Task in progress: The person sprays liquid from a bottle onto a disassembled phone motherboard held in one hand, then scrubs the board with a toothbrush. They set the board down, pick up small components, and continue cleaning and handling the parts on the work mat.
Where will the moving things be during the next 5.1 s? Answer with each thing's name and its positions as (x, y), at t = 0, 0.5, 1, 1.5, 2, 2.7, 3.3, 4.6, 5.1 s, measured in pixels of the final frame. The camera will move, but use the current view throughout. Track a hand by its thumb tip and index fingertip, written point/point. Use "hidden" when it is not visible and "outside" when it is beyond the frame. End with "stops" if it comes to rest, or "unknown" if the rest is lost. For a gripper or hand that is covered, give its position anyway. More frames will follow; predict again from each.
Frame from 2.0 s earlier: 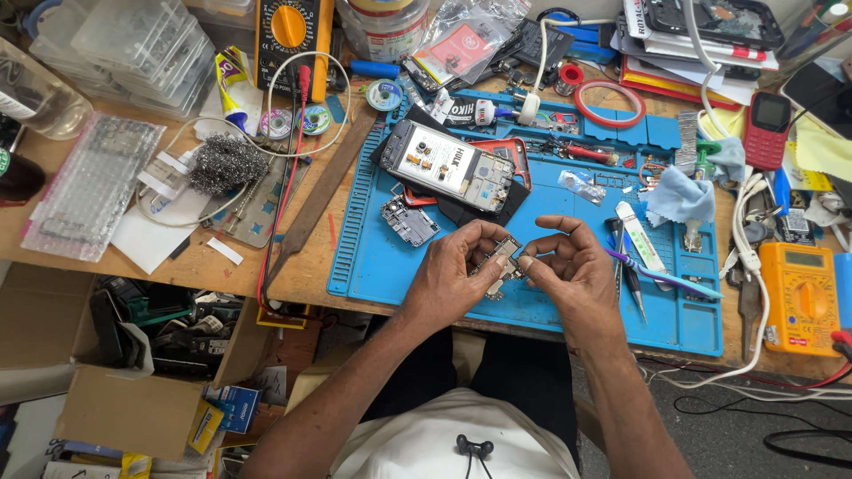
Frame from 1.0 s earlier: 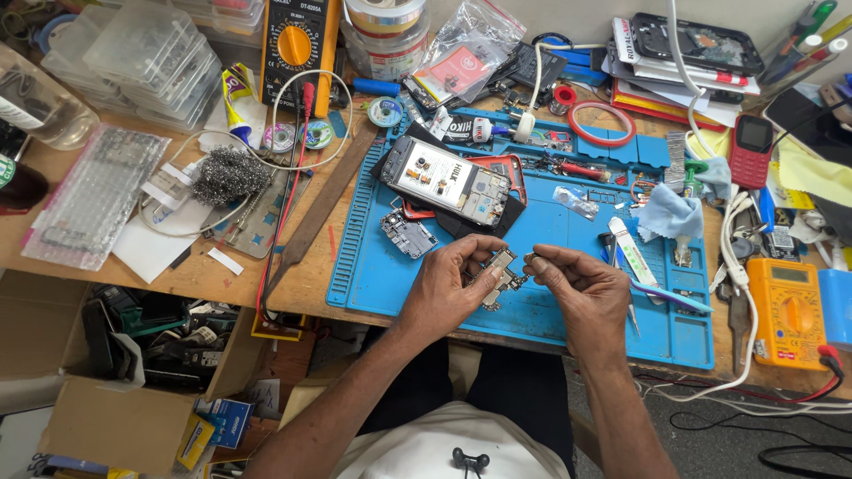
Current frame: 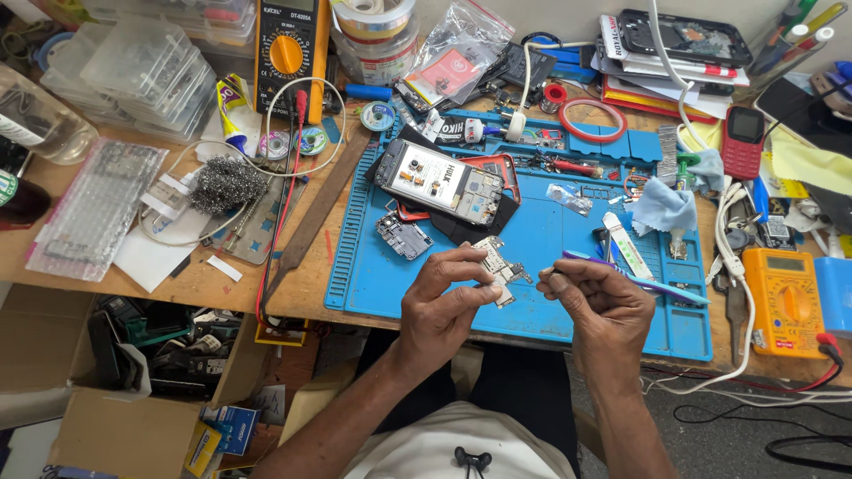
phone motherboard: (497, 270) (497, 272) (496, 276) (498, 276) (491, 279) (487, 279) (486, 281) (494, 274) (383, 238)
tiny black camera module: (543, 274) (524, 277) (518, 276) (519, 268) (509, 267) (505, 268) (505, 269) hidden hidden
left hand: (490, 292)/(499, 291) (497, 304)/(507, 301) (500, 310)/(510, 304) (500, 314)/(507, 300) (494, 272)/(489, 262) (491, 273)/(483, 266) (493, 277)/(485, 267) (492, 267)/(485, 256) (382, 248)/(368, 231)
right hand: (554, 282)/(560, 263) (536, 284)/(531, 276) (532, 283)/(539, 268) (528, 280)/(542, 254) (520, 276)/(535, 249) (518, 277)/(531, 251) (513, 276)/(530, 249) (524, 263)/(537, 227) (459, 191)/(456, 181)

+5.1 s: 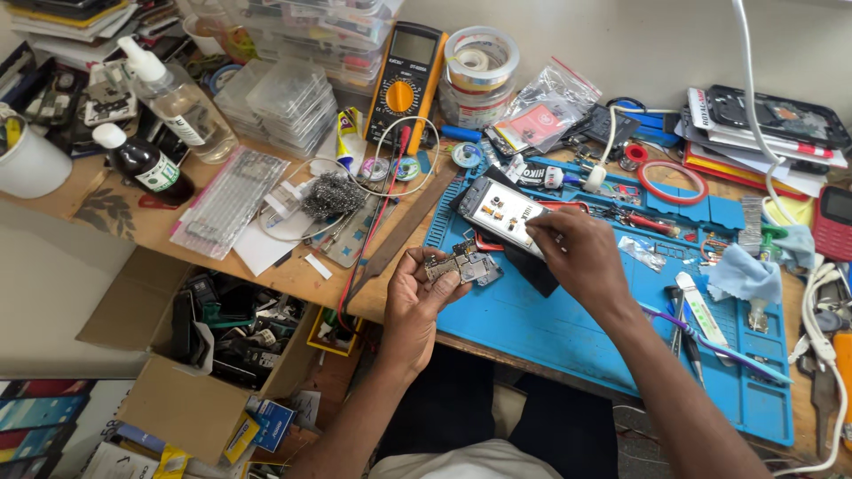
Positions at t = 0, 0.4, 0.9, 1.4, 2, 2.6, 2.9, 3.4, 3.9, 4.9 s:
phone motherboard: (457, 265) (444, 265) (466, 270) (520, 285) (532, 292) (549, 309) (551, 310) (555, 310) (555, 311) (552, 318)
tiny black camera module: hidden hidden hidden hidden (597, 307) (594, 303) (590, 298) (584, 295) (585, 295) (564, 296)
left hand: (455, 273)/(444, 256) (440, 280)/(431, 255) (458, 282)/(453, 260) (503, 303)/(514, 300) (532, 301)/(530, 282) (555, 307)/(561, 291) (556, 309)/(562, 293) (559, 311)/(565, 293) (559, 311)/(566, 292) (554, 301)/(563, 298)
right hand: (532, 232)/(530, 223) (513, 215)/(512, 208) (562, 230)/(567, 220) (625, 305)/(623, 297) (610, 314)/(611, 302) (595, 313)/(603, 294) (590, 308)/(597, 289) (588, 305)/(588, 290) (587, 304)/(592, 287) (564, 308)/(567, 291)

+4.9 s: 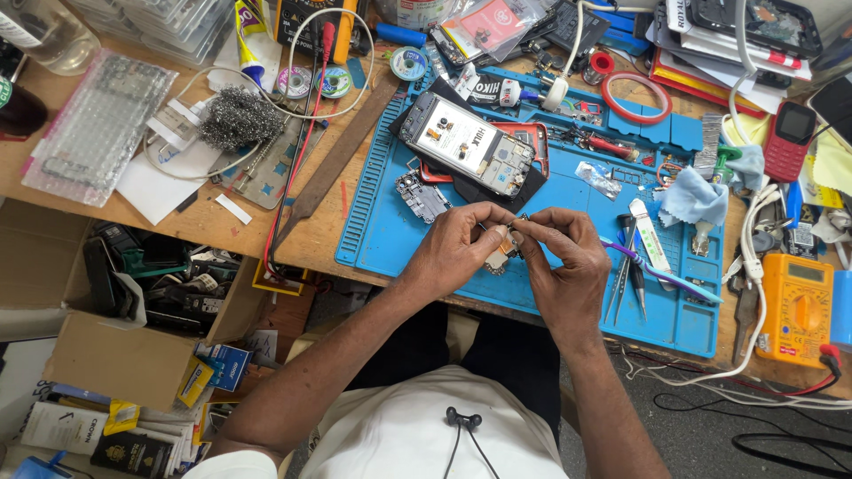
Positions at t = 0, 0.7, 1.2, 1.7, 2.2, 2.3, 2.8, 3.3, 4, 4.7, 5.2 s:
phone motherboard: (503, 247) (506, 252) (505, 255) (505, 260) (509, 261) (509, 263) (507, 259) (430, 209) (432, 212) (473, 235) (482, 243)
small component with gold flex strip: (434, 134) (434, 134) (434, 134) (434, 134) (434, 134) (434, 134) (434, 134) (434, 134) (475, 177) (516, 220) (491, 222)
left hand: (506, 230)/(514, 226) (511, 232)/(513, 236) (512, 249)/(512, 231) (513, 256)/(515, 236) (513, 257)/(511, 238) (512, 257)/(512, 240) (510, 255)/(511, 234) (430, 207)/(441, 185) (427, 212)/(435, 190) (472, 234)/(485, 206) (480, 237)/(493, 218)
right hand: (515, 237)/(518, 219) (526, 228)/(523, 215) (525, 236)/(524, 222) (523, 246)/(521, 229) (530, 248)/(522, 224) (526, 251)/(517, 227) (521, 246)/(512, 217) (481, 143)/(479, 133) (484, 162)/(487, 150) (524, 222)/(528, 208) (504, 235)/(497, 221)

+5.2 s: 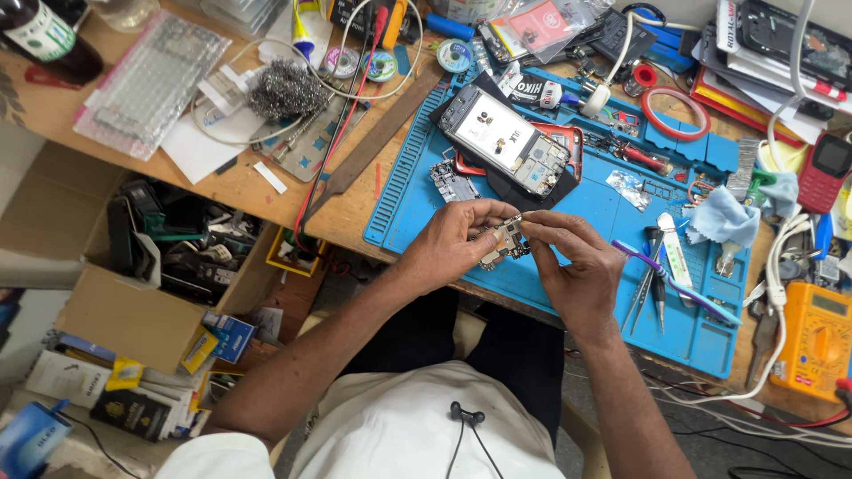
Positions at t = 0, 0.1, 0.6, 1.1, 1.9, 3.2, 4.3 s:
small component with gold flex strip: (520, 218) (520, 218) (522, 222) (530, 225) (531, 219) (529, 218) (550, 221)
left hand: (503, 234)/(517, 218) (505, 234)/(519, 217) (508, 232)/(523, 221) (516, 219)/(520, 221) (505, 216)/(520, 205) (513, 221)/(526, 210) (513, 218)/(525, 220)
right hand: (528, 235)/(524, 220) (529, 237)/(525, 222) (532, 238)/(528, 225) (540, 236)/(541, 226) (534, 226)/(541, 216) (533, 226)/(540, 212) (560, 224)/(569, 204)

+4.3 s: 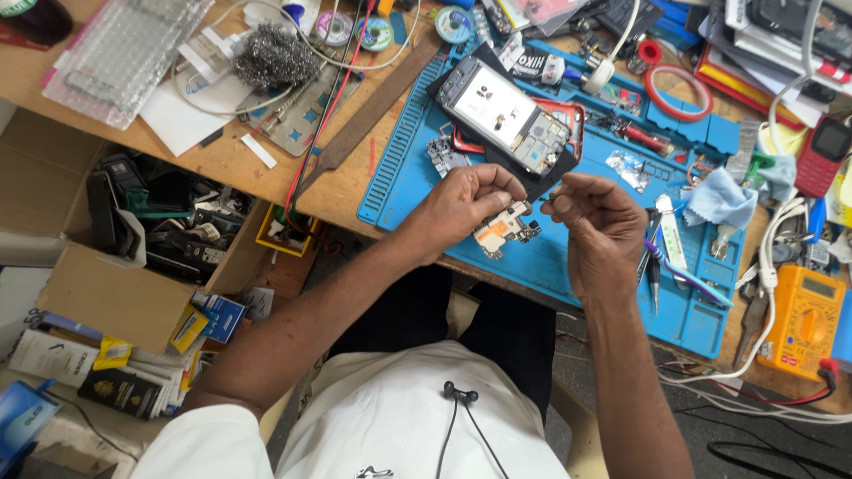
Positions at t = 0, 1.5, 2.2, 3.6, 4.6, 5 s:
small component with gold flex strip: (547, 201) (525, 202) (524, 200) (528, 201) (550, 243) hidden
left hand: (510, 197)/(521, 200) (509, 218)/(513, 188) (510, 218)/(512, 190) (513, 220)/(516, 190) (511, 216)/(515, 189) (510, 228)/(511, 194)
right hand: (558, 204)/(567, 183) (532, 205)/(537, 202) (530, 202)/(534, 199) (535, 205)/(537, 201) (561, 238)/(561, 226) (535, 218)/(526, 191)

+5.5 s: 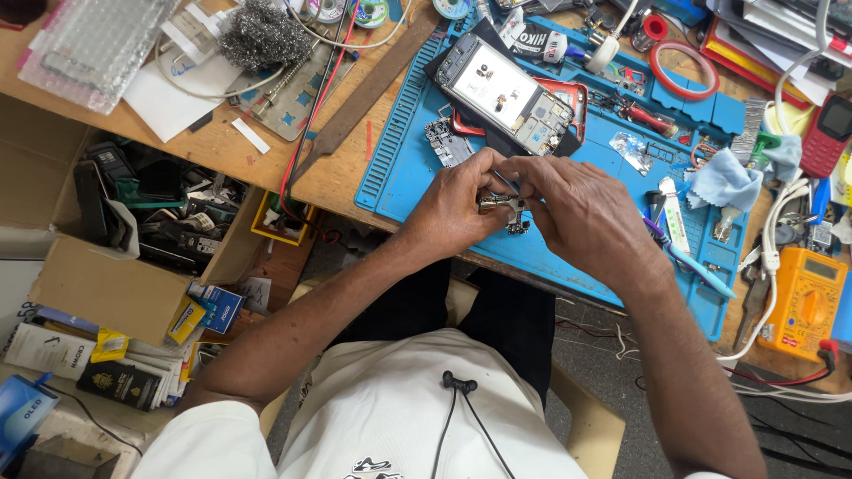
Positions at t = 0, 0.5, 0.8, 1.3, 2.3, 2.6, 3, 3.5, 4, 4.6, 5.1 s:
left hand: (510, 215)/(507, 176) (512, 214)/(509, 173) (512, 216)/(508, 174) (515, 208)/(511, 173) (522, 206)/(514, 192) stops
right hand: (530, 205)/(509, 164) (535, 205)/(506, 165) (530, 202)/(502, 162) (547, 206)/(529, 156) (531, 199)/(546, 151) (533, 198)/(556, 158) (532, 197)/(561, 163) (532, 195)/(562, 178) (533, 192)/(570, 171) (526, 193)/(564, 173) (529, 192)/(556, 167)

